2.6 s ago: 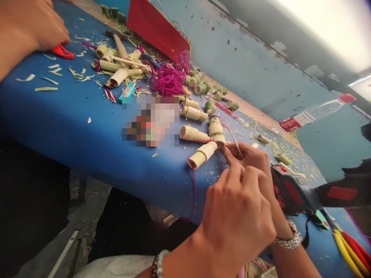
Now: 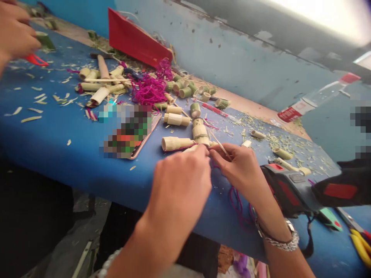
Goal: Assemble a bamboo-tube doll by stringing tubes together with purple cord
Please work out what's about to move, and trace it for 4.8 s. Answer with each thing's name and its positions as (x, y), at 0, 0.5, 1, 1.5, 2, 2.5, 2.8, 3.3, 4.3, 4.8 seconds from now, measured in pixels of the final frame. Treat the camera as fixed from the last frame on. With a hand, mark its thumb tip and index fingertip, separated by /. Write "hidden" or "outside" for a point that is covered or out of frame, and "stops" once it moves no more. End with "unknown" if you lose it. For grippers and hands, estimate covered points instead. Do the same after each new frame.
thin bamboo stick: (220, 144) (250, 159) (261, 174) (259, 172) (258, 171) (259, 169) (261, 168) (267, 168) (254, 174) (253, 172)
partly strung bamboo-tube doll: (201, 134) (209, 131) (210, 130) (211, 129) (212, 130) (212, 130) (212, 131) (211, 131) (213, 132) (213, 133)
left hand: (204, 158)/(205, 158) (211, 138)/(212, 134) (210, 137)/(210, 134) (209, 138)/(211, 134) (210, 139)/(212, 134) (209, 140)/(212, 135) (212, 142)/(212, 136) (212, 142)/(209, 135) stops
right hand: (212, 151)/(210, 157) (240, 149)/(242, 163) (235, 158)/(232, 166) (234, 159)/(231, 165) (231, 156)/(229, 165) (232, 157)/(231, 163) (231, 155)/(232, 162) (245, 154)/(236, 161) (236, 156)/(231, 163) (237, 154)/(228, 158)

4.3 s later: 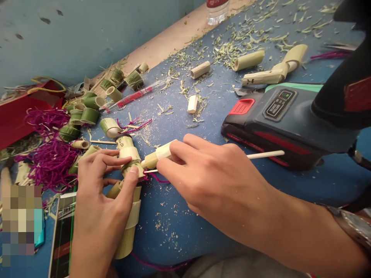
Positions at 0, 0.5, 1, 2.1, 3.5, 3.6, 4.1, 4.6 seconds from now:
right hand: (173, 165)/(177, 177) (172, 163)/(169, 174) (177, 163)/(176, 173) (170, 162)/(168, 173) stops

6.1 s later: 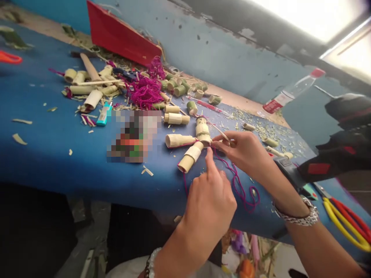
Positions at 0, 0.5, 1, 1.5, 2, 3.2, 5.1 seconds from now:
thin bamboo stick: (221, 133) (218, 134) (218, 136) (219, 136) (220, 135) (217, 126) hidden
partly strung bamboo-tube doll: (203, 132) (203, 131) (207, 133) (209, 130) (210, 130) (209, 127) (206, 129)
purple cord strand: (241, 189) (241, 189) (248, 193) (254, 192) (251, 189) (249, 185) hidden
right hand: (212, 142)/(212, 145) (209, 142)/(213, 151) (213, 144)/(210, 145) (218, 145)/(212, 149) (219, 142)/(216, 151) (209, 134)/(211, 138) (207, 135)/(210, 135)

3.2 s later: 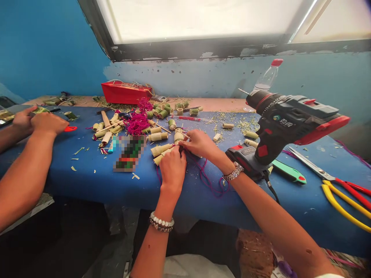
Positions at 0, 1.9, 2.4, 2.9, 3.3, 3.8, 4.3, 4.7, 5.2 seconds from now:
thin bamboo stick: (185, 135) hidden hidden hidden hidden hidden (200, 143) (193, 161) (209, 189)
purple cord strand: (205, 176) hidden (183, 175) (181, 158) (180, 170) (180, 175) (179, 170) (183, 157) (191, 163)
right hand: (180, 143)/(184, 145) (179, 144)/(185, 143) (193, 152)/(200, 148) (174, 140)/(184, 138) (177, 141)/(184, 138) (178, 139)/(185, 141) (194, 149)/(195, 146) (188, 161)/(196, 172) (202, 187)/(209, 200)

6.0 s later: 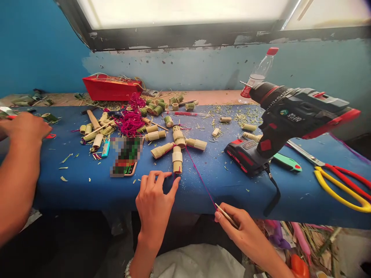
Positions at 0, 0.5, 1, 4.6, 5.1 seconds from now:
thin bamboo stick: (227, 216) (196, 177) (193, 175) (222, 166) (222, 166)
left hand: (174, 178)/(171, 176) (174, 182)/(174, 186) (178, 188)/(181, 195) (165, 206)/(181, 202) (153, 209)/(168, 206)
right hand: (213, 211)/(224, 229) (178, 174)/(175, 162) (175, 172)/(174, 154) (206, 144)/(201, 144) (196, 140)/(194, 135)

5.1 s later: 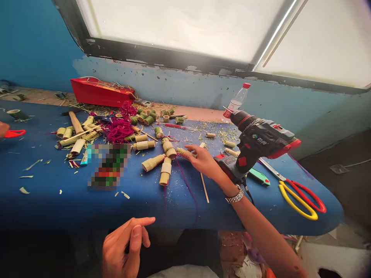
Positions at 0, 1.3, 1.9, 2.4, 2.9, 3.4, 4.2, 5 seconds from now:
stepped bamboo tube: (144, 145) (147, 144) (162, 174) (186, 196) (177, 207) (194, 219) (224, 233) outside
purple cord strand: (188, 185) (188, 185) (188, 185) (188, 185) (189, 185) (190, 185) (188, 184) (195, 198)
left hand: (138, 225)/(154, 221) (145, 149)/(149, 142) (160, 174)/(161, 164) (186, 196)/(183, 187) (178, 210)/(174, 195) (195, 225)/(182, 204) (192, 234)/(191, 236) (208, 229)/(208, 226)
right hand: (185, 153)/(183, 148) (233, 207)/(223, 209) (219, 213)/(210, 210) (201, 218)/(199, 216) (203, 212)/(197, 213) (202, 229)/(197, 220) (231, 234)/(210, 224) outside/(221, 274)

